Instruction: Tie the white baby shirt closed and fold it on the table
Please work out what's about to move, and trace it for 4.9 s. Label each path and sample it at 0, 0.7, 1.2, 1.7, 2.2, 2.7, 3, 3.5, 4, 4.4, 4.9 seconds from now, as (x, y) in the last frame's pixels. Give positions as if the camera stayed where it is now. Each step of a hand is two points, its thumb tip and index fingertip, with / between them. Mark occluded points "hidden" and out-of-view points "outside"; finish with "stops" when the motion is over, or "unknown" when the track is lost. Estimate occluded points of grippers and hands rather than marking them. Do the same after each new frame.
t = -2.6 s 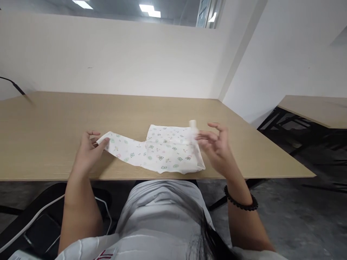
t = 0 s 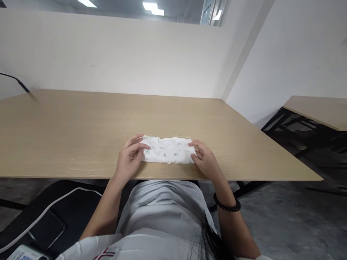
white patterned baby shirt: (169, 150) (169, 148) (169, 148) (168, 150) (171, 172) (168, 241) (166, 247) (168, 217) (167, 195) (178, 195) (169, 190)
left hand: (144, 150)/(150, 149) (167, 167)/(157, 147) (175, 179)/(166, 150) (152, 181)/(149, 152) (133, 186)/(143, 182) (110, 252)/(139, 249) (156, 237)/(166, 240) (168, 188)/(160, 195) (164, 183)/(166, 176) (176, 187)/(177, 188) (170, 184)/(174, 180)
right hand: (192, 156)/(188, 146) (181, 161)/(185, 146) (173, 163)/(177, 148) (186, 170)/(189, 151) (208, 180)/(202, 177) (218, 249)/(200, 251) (170, 243)/(163, 242) (181, 204)/(182, 206) (194, 177)/(192, 181) (191, 164)/(190, 170) (179, 199)/(183, 195)

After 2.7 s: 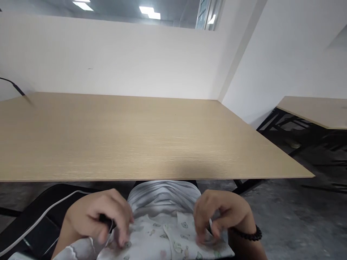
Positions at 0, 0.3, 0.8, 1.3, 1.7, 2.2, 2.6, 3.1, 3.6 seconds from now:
white patterned baby shirt: (165, 238) (164, 246) (166, 215) (165, 194) (176, 194) (167, 189) (162, 200) (191, 197) (193, 201)
left hand: (109, 250)/(137, 247) (154, 236)/(164, 239) (165, 188)/(158, 195) (161, 183)/(164, 176) (173, 186)/(174, 187) (168, 184)/(172, 179) (158, 181)/(164, 182) (178, 203)/(183, 187) (176, 198)/(181, 187)
right hand: (214, 244)/(197, 247) (168, 241)/(161, 241) (178, 202)/(179, 204) (190, 176)/(189, 179) (188, 164)/(187, 169) (176, 198)/(181, 194) (167, 221)/(168, 222) (209, 162)/(205, 169) (205, 159)/(198, 162)

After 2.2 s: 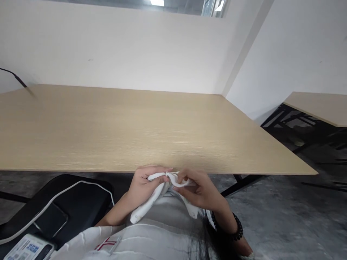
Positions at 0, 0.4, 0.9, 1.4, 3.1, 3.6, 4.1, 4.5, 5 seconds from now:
white patterned baby shirt: (168, 182) (163, 192) (191, 190) (194, 194) (179, 202) (177, 208) (172, 198) (172, 184) (173, 159)
left hand: (169, 177)/(173, 173) (159, 174)/(166, 175) (179, 196)/(184, 180) (177, 191)/(182, 180) unknown
right hand: (177, 191)/(182, 187) (167, 212)/(169, 213) (211, 156)/(207, 163) (207, 153)/(200, 156) (196, 208)/(186, 201) (193, 208)/(179, 197) (207, 179)/(195, 185) (229, 166)/(222, 170) (221, 120)/(228, 128)

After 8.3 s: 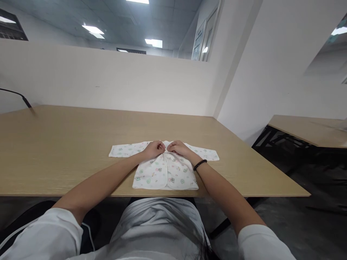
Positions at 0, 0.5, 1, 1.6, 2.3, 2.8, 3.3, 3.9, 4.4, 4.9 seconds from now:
left hand: (165, 150)/(165, 150) (163, 149)/(161, 151) (163, 158)/(159, 159) (164, 160)/(161, 160) (165, 156)/(159, 157) (162, 175)/(166, 170) (158, 168)/(162, 171) (162, 169)/(160, 174) (160, 169)/(162, 174) (161, 169)/(163, 173)
right hand: (169, 150)/(170, 152) (166, 159)/(172, 157) (170, 159)/(170, 160) (170, 159)/(168, 160) (167, 155)/(169, 156) (166, 178)/(167, 172) (170, 169)/(168, 170) (170, 179)/(169, 181) (171, 174)/(171, 177) (168, 172)/(166, 172)

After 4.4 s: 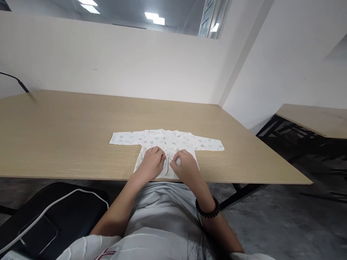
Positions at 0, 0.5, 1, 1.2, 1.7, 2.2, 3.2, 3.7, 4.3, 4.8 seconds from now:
white patterned baby shirt: (168, 152) (168, 151) (167, 151) (167, 151) (167, 152) (167, 153) (166, 160) (172, 130) (169, 147) (168, 147)
left hand: (164, 156)/(165, 160) (164, 156)/(167, 159) (164, 155)/(167, 161) (166, 155)/(167, 163) (165, 154)/(166, 161) (163, 170)/(169, 159) (120, 129)/(114, 131) (104, 125)/(104, 127) (116, 143)/(108, 147) (132, 127)/(125, 118)
right hand: (175, 161)/(175, 163) (172, 159)/(169, 159) (168, 158)/(168, 160) (168, 158)/(169, 161) (169, 158)/(169, 159) (181, 162)/(173, 157) (219, 138)/(220, 140) (237, 136)/(236, 137) (224, 147)/(225, 151) (205, 136)/(207, 118)

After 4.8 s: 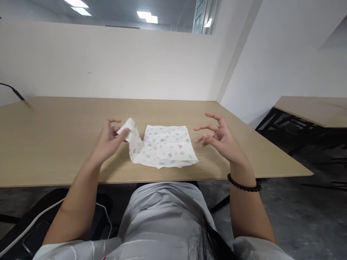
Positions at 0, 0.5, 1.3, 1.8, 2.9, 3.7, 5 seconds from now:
white patterned baby shirt: (167, 147) (168, 145) (165, 163) (166, 152) (168, 158) (170, 238) (164, 196)
left hand: (130, 130)/(122, 121) (149, 175)/(152, 147) (131, 170)/(135, 168) (151, 165)/(147, 144) (149, 182)/(154, 168) (146, 213)/(158, 219) (160, 177)/(159, 184)
right hand: (203, 134)/(204, 115) (192, 164)/(189, 146) (199, 166)/(194, 167) (192, 150)/(194, 143) (189, 181)/(188, 162) (197, 223)/(180, 225) (176, 195)/(177, 190)

